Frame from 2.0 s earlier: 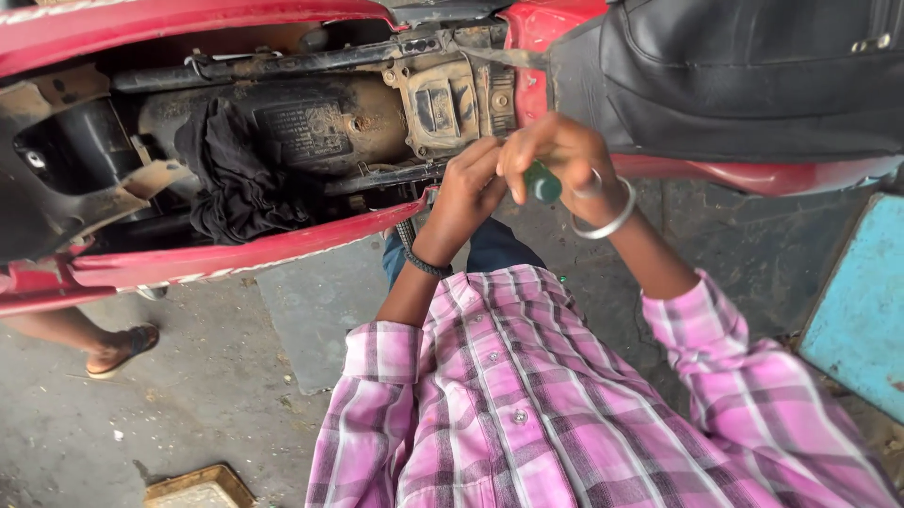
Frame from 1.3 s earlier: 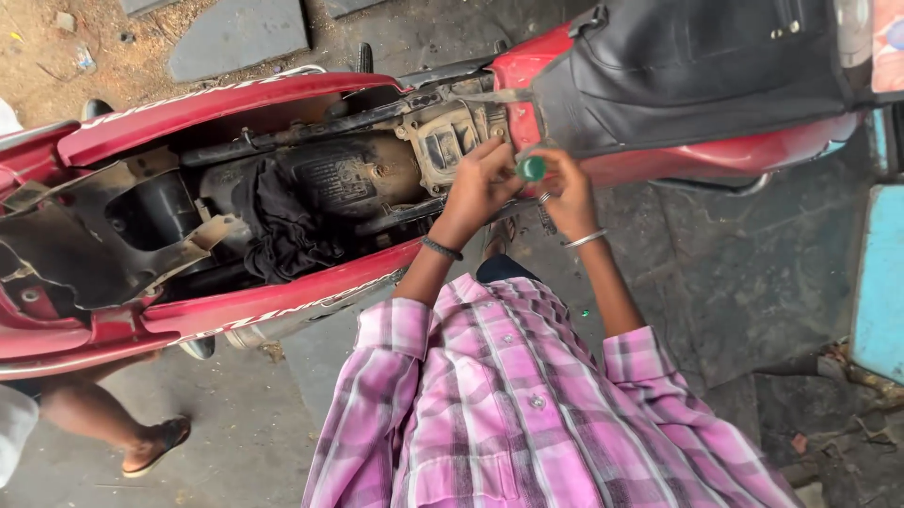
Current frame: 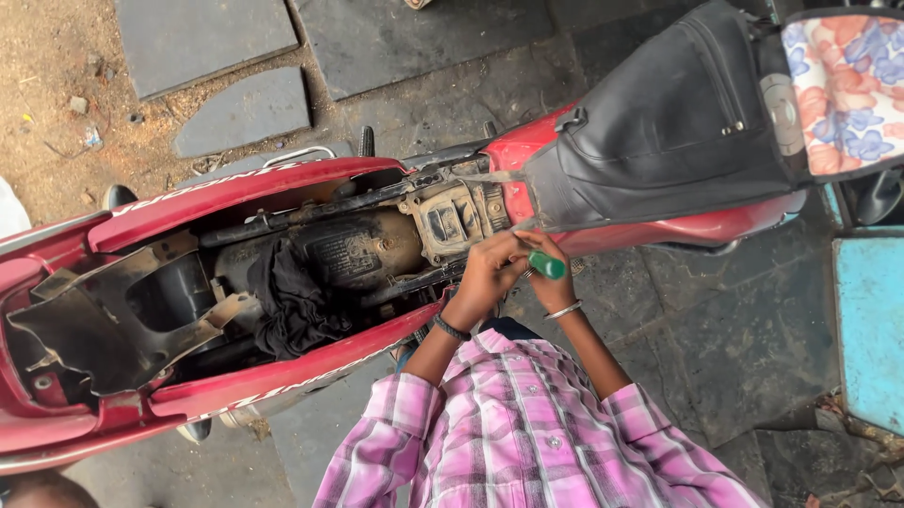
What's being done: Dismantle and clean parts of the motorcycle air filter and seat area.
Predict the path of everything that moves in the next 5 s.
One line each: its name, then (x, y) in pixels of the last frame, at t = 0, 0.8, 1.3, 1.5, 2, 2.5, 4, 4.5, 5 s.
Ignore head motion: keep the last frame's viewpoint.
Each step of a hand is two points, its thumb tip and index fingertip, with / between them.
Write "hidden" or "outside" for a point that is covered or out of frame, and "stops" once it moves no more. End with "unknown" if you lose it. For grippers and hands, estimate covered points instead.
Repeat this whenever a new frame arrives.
green-handled yellow screwdriver: (537, 260) (547, 243) (539, 242) (537, 241) (541, 251) (547, 256) (531, 241) (541, 249) (560, 258)
left hand: (528, 263)/(528, 251) (530, 256)/(536, 233) (534, 248)/(521, 239) (532, 251)/(526, 235) (527, 252)/(520, 241) (535, 259)/(535, 244) (521, 252)/(516, 241) (538, 255)/(519, 244) (533, 275)/(542, 255)
right hand: (519, 263)/(519, 236) (523, 246)/(540, 219) (523, 251)/(534, 230) (528, 250)/(539, 230) (521, 257)/(538, 237) (538, 262)/(542, 241) (543, 240)/(534, 222) (550, 239)/(548, 236) (608, 221)/(574, 275)

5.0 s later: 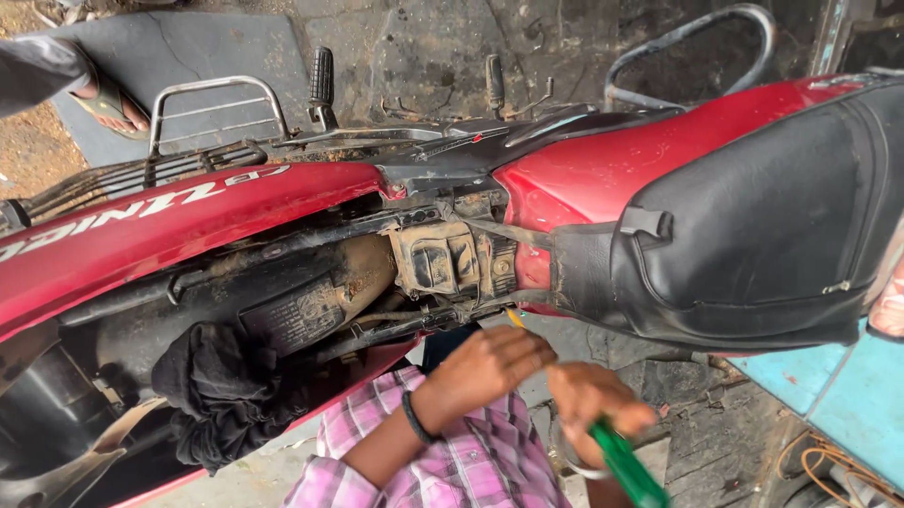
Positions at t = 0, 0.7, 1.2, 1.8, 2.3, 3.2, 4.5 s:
green-handled yellow screwdriver: (573, 394) (588, 294) (529, 310) (566, 283) (581, 366) (582, 315) hidden
left hand: (531, 377)/(549, 357) (461, 344)/(457, 322) (490, 418)/(473, 375) (629, 402)/(641, 390) (594, 435)/(596, 429) (591, 408)/(600, 404) (596, 411)/(612, 402)
right hand: (659, 425)/(583, 430) (687, 314)/(602, 333) (577, 329)/(537, 343) (612, 244)/(578, 281) (589, 354)/(572, 312) (621, 264)/(573, 255) (584, 172)/(561, 159)

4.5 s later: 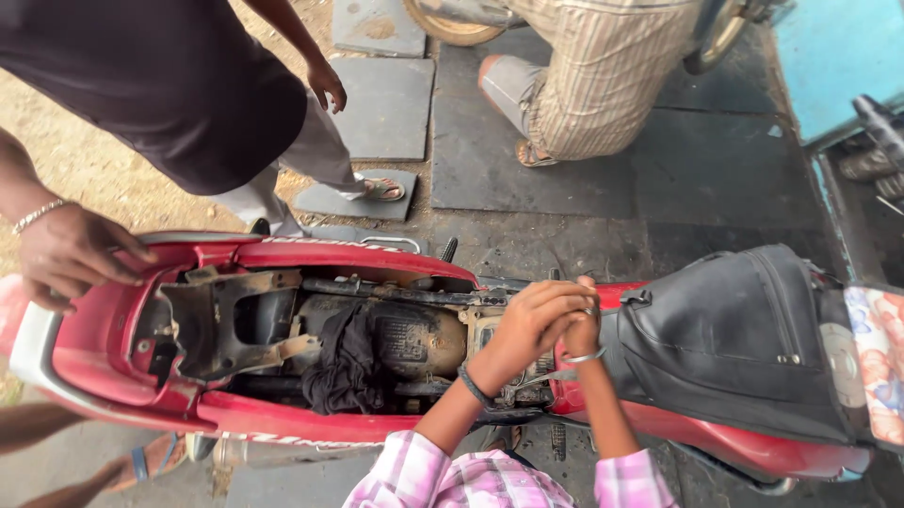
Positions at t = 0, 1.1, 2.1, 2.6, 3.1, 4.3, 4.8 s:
green-handled yellow screwdriver: hidden (592, 290) (580, 305) (571, 310) (569, 304) (557, 314) (562, 319)
left hand: (577, 323)/(582, 307) (600, 325)/(604, 308) (574, 319)/(580, 301) (575, 318)/(567, 308) (570, 317)/(571, 308) (568, 321)/(579, 302) (570, 324)/(560, 314)
right hand: (588, 291)/(572, 286) (600, 270)/(604, 276) (566, 316)/(568, 305) (559, 321)/(564, 310) (554, 322)/(555, 309) (546, 327)/(551, 315) (547, 332)/(557, 313)

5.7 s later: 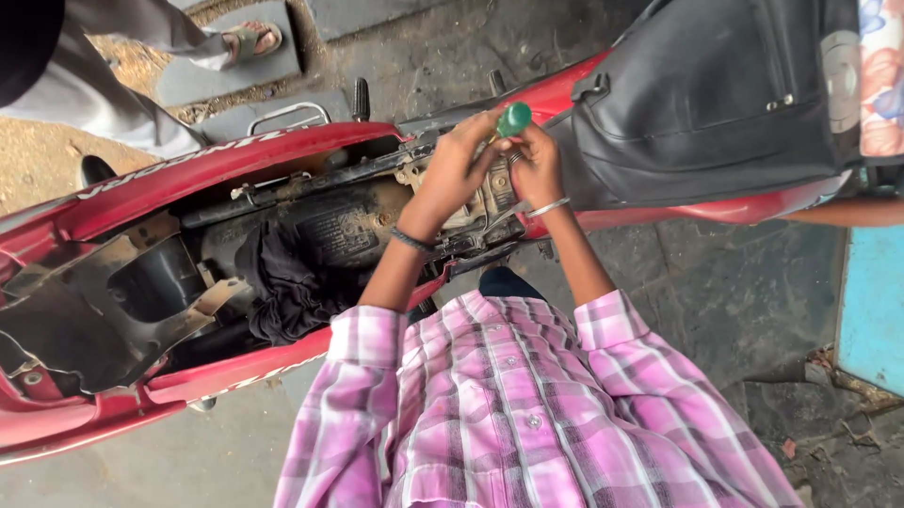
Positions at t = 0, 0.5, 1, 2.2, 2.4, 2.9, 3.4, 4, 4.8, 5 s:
green-handled yellow screwdriver: (510, 124) (515, 134) (507, 132) (460, 161) (458, 162) (417, 153) (412, 156) hidden hidden hidden
left hand: (502, 151)/(501, 122) (477, 161)/(454, 156) (461, 191)/(415, 189) (395, 245)/(386, 242) (378, 254)/(373, 250) (404, 190)/(392, 136) (410, 181)/(397, 145) (390, 208)/(377, 176) (386, 234)/(388, 201) (392, 211)/(389, 191)
right hand: (506, 154)/(498, 131) (494, 146)/(496, 132) (490, 142)/(491, 134) (442, 163)/(437, 163) (441, 166)/(436, 166) (414, 172)/(427, 167) (398, 163)/(402, 141) (402, 181)/(394, 165) (379, 173)/(381, 159) (384, 186)/(384, 163)

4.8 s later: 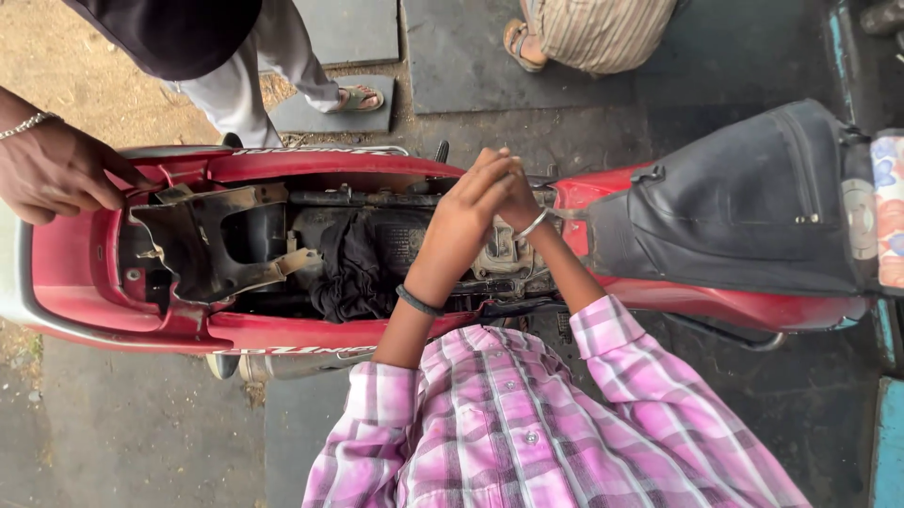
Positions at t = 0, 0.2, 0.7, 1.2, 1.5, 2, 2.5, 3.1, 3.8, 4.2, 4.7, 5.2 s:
green-handled yellow screwdriver: hidden hidden (513, 175) (501, 174) (506, 173) (514, 172) hidden hidden hidden hidden hidden (662, 251)
dusty plastic air filter cover: (500, 246) (500, 246) (500, 246) (500, 246) (500, 246) (500, 246) (500, 246) (500, 246) (500, 246) (500, 246) (500, 246) (521, 231)
left hand: (496, 207)/(514, 176) (501, 196)/(509, 175) (531, 185)/(514, 148) (511, 181)/(493, 177) (507, 174)/(491, 173) (509, 184)/(507, 178) (503, 186)/(501, 172) (503, 193)/(498, 181) (495, 196)/(489, 188) (501, 196)/(493, 182) (495, 200)/(483, 194) (520, 234)/(505, 238)
right hand: (471, 187)/(474, 178) (475, 195)/(480, 178) (507, 188)/(507, 173) (521, 180)/(517, 153) (490, 183)/(509, 150) (512, 187)/(531, 150) (489, 195)/(502, 162) (505, 183)/(504, 172) (496, 197)/(500, 188) (499, 196)/(499, 179) (516, 190)/(524, 180) (688, 329)/(706, 320)

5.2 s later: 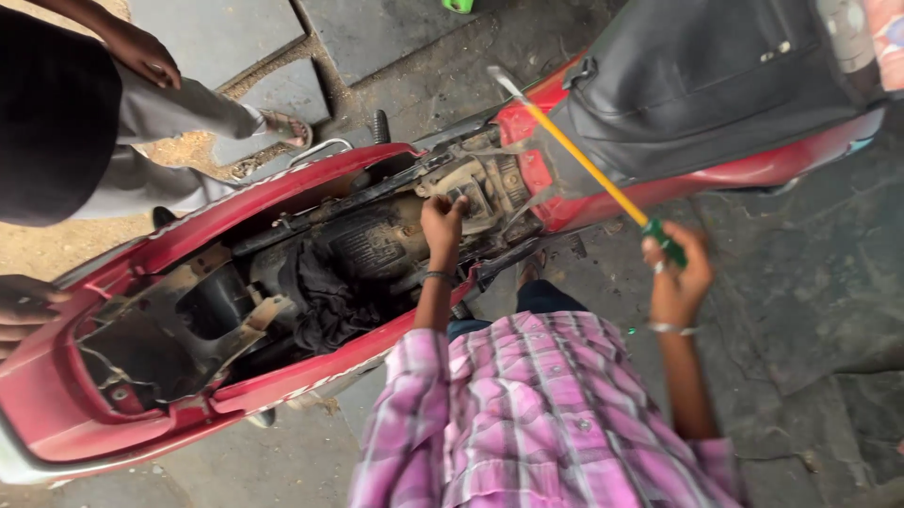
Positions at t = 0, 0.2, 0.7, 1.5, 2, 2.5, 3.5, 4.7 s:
green-handled yellow screwdriver: (593, 169) (586, 194) (581, 179) (470, 217) (483, 220) (563, 237) (603, 234) (531, 223)
dusty plastic air filter cover: (463, 195) (466, 195) (450, 207) (254, 316) (294, 296) (285, 306) stops
pleated rectangular air filter: hidden hidden hidden (473, 200) (473, 200) (473, 200) (470, 204) (311, 208)
left hand: (463, 197)/(451, 207) (455, 197)/(448, 207) (415, 204)/(409, 210) (186, 356)/(195, 357) (248, 317)/(244, 330) (397, 239)/(385, 227) (475, 225)/(468, 179) (332, 270)/(282, 251)
right hand: (646, 240)/(660, 224) (636, 258)/(651, 243) (627, 246)/(638, 230) (507, 275)/(510, 264) (516, 276)/(515, 264) (534, 280)/(542, 276) (590, 286)/(598, 287) (544, 279)/(551, 276)

